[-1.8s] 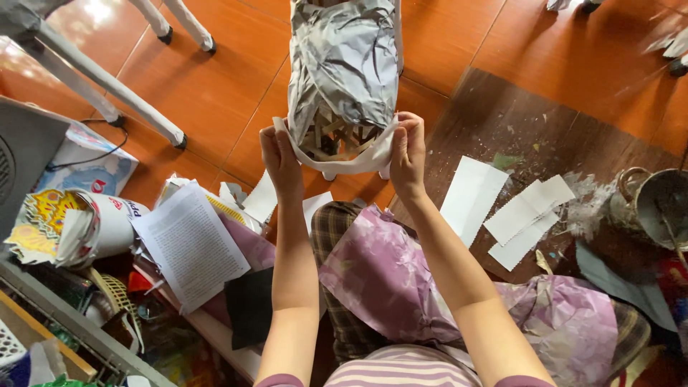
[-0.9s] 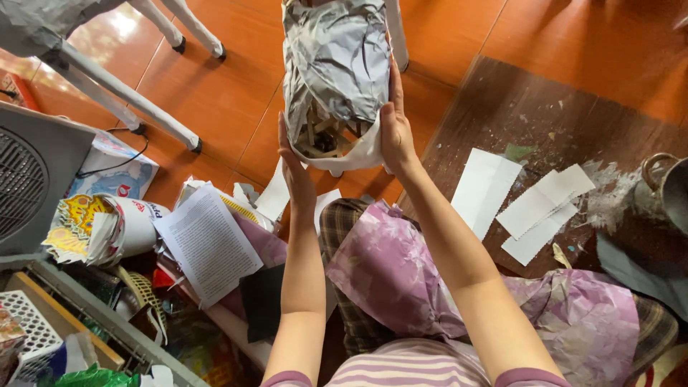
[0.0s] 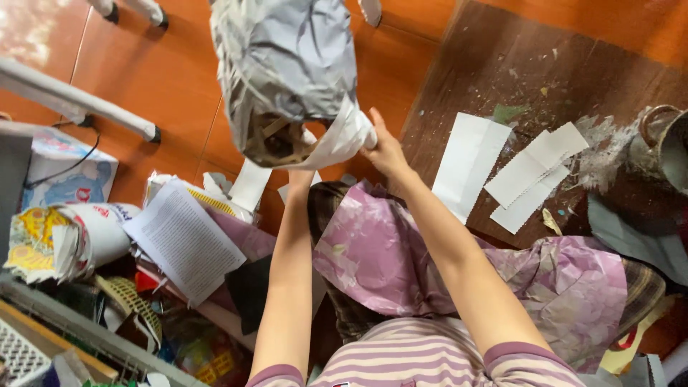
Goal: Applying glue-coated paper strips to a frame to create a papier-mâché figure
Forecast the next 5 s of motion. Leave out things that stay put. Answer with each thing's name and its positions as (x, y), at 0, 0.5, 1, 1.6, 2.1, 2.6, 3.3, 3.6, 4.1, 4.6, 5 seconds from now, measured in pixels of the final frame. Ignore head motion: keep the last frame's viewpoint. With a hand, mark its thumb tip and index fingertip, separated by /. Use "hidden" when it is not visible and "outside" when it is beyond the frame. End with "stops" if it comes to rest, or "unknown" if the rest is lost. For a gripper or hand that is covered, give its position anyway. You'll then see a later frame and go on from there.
papier-mâché horse on bamboo frame: (288, 59) (266, 64) (249, 76) (257, 44) stops
wooden glue brush: hidden hidden hidden hidden outside (637, 155) (466, 137) (461, 209) (457, 233) (491, 205) (461, 144)
white paper strip: (460, 164) (460, 164) (460, 164) (460, 164) (457, 146) (458, 150) (454, 150) (448, 152) (443, 158) stops
left hand: (331, 148)/(305, 123) (317, 157)/(298, 145) (295, 177)/(282, 181) (440, 183)/(424, 173) (432, 175)/(420, 160) (436, 166)/(426, 155) (433, 186)/(435, 176) (431, 175)/(433, 174) (419, 170)/(425, 169) (420, 169)/(425, 169) (427, 175)/(426, 172)
right hand: (357, 150)/(371, 106) (342, 152)/(351, 120) (360, 173)/(370, 132) (524, 181)/(516, 178) (666, 192)/(676, 173) (623, 188)/(606, 183) (485, 175)/(477, 154) (486, 248)/(477, 234) (486, 284)/(476, 261) (513, 252)/(504, 233) (474, 182)/(461, 164)

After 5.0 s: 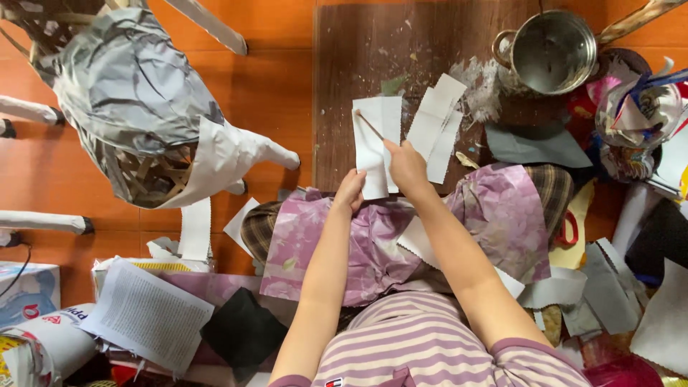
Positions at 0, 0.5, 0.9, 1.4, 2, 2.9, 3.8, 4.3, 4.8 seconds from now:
papier-mâché horse on bamboo frame: (129, 86) (129, 86) (129, 86) (129, 86) (129, 86) (130, 101) (150, 115) stops
wooden glue brush: (372, 128) (537, 54) (562, 81) stops
white paper strip: (370, 147) (370, 148) (384, 177) (319, 215) (173, 211) (187, 191) (206, 182) stops
white paper strip: hidden hidden hidden (364, 160) (364, 160) (364, 160) (364, 160) (383, 159) (379, 158)
left hand: (367, 168)/(367, 166) (374, 163)/(377, 162) (374, 166)/(385, 173) (299, 225)/(298, 221) (118, 229)/(138, 224) (126, 187)/(120, 166) (151, 259)/(152, 235) (362, 185)/(367, 185) (359, 171)/(371, 169)
right hand: (398, 156)/(382, 145) (545, 92)/(540, 79) (402, 176)/(399, 178) (375, 180)/(371, 177) (235, 151)/(242, 160) (206, 138)/(195, 103) (323, 149)/(324, 136) (383, 188)/(391, 164) (387, 180)/(390, 173)

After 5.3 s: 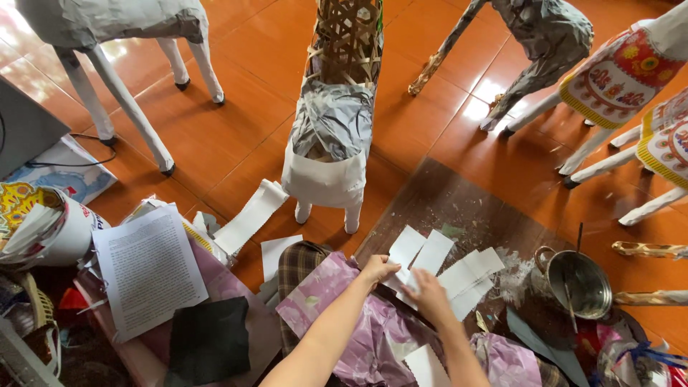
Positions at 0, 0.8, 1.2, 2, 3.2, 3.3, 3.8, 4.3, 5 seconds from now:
wooden glue brush: (569, 301) (561, 287) (541, 281) (538, 281) (408, 283) (408, 287) (435, 310) (410, 233) (572, 306)
white paper strip: (403, 254) (395, 246) (392, 248) (390, 247) (387, 251) (393, 245) (391, 245) (389, 250) (392, 253)
left hand: (400, 268)/(398, 267) (386, 265)/(383, 254) (386, 268)/(382, 264) (383, 265)/(380, 257) (376, 271)/(375, 271) (381, 262)/(379, 263) (380, 260)/(382, 258) (382, 264)/(382, 263) (386, 268)/(392, 273)
right hand: (401, 286)/(411, 269) (560, 303)/(561, 298) (536, 305)/(541, 301) (537, 316)/(534, 303) (425, 311)/(419, 308) (428, 319)/(424, 316) (446, 333)/(443, 335) (418, 268)/(410, 250) (480, 283)/(482, 273)

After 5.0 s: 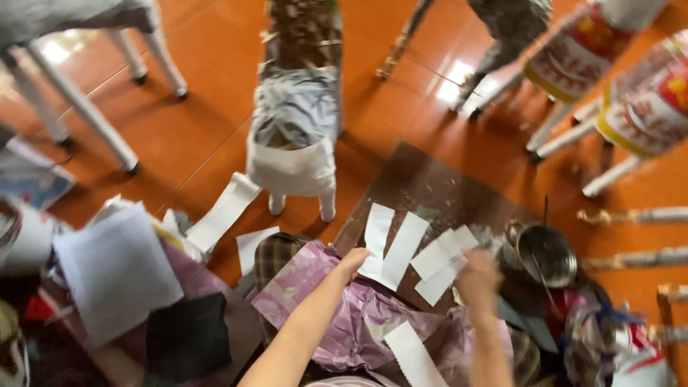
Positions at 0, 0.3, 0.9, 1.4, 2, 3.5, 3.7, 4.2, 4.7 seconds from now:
white paper strip: (376, 239) (379, 235) (382, 235) (386, 240) (388, 251) (392, 255) stops
left hand: (371, 253)/(377, 258) (373, 250)/(379, 250) (365, 258)/(371, 231) (387, 262)/(383, 255) stops
right hand: (460, 262)/(463, 252) (383, 277)/(381, 263) (395, 268)/(396, 264) (399, 261)/(399, 259) (404, 264)/(405, 262) (410, 260)/(409, 259) stops

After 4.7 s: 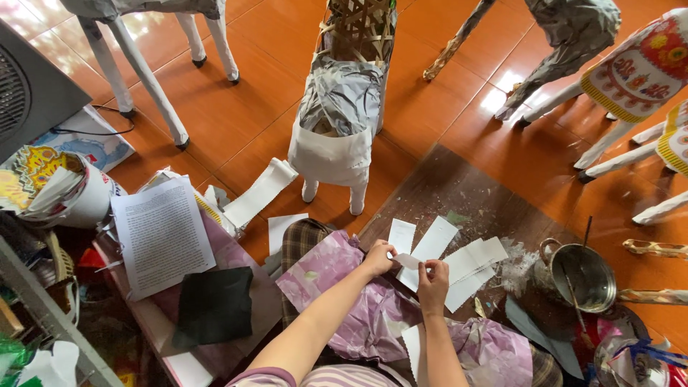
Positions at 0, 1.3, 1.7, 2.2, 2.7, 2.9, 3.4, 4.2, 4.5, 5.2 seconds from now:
right hand: (420, 262)/(423, 264) (431, 268)/(431, 264) (435, 266)/(433, 262) (434, 264)/(432, 260) (435, 263)/(434, 260) (433, 262)/(433, 259) (434, 260)/(432, 257) (434, 264)/(433, 260) stops

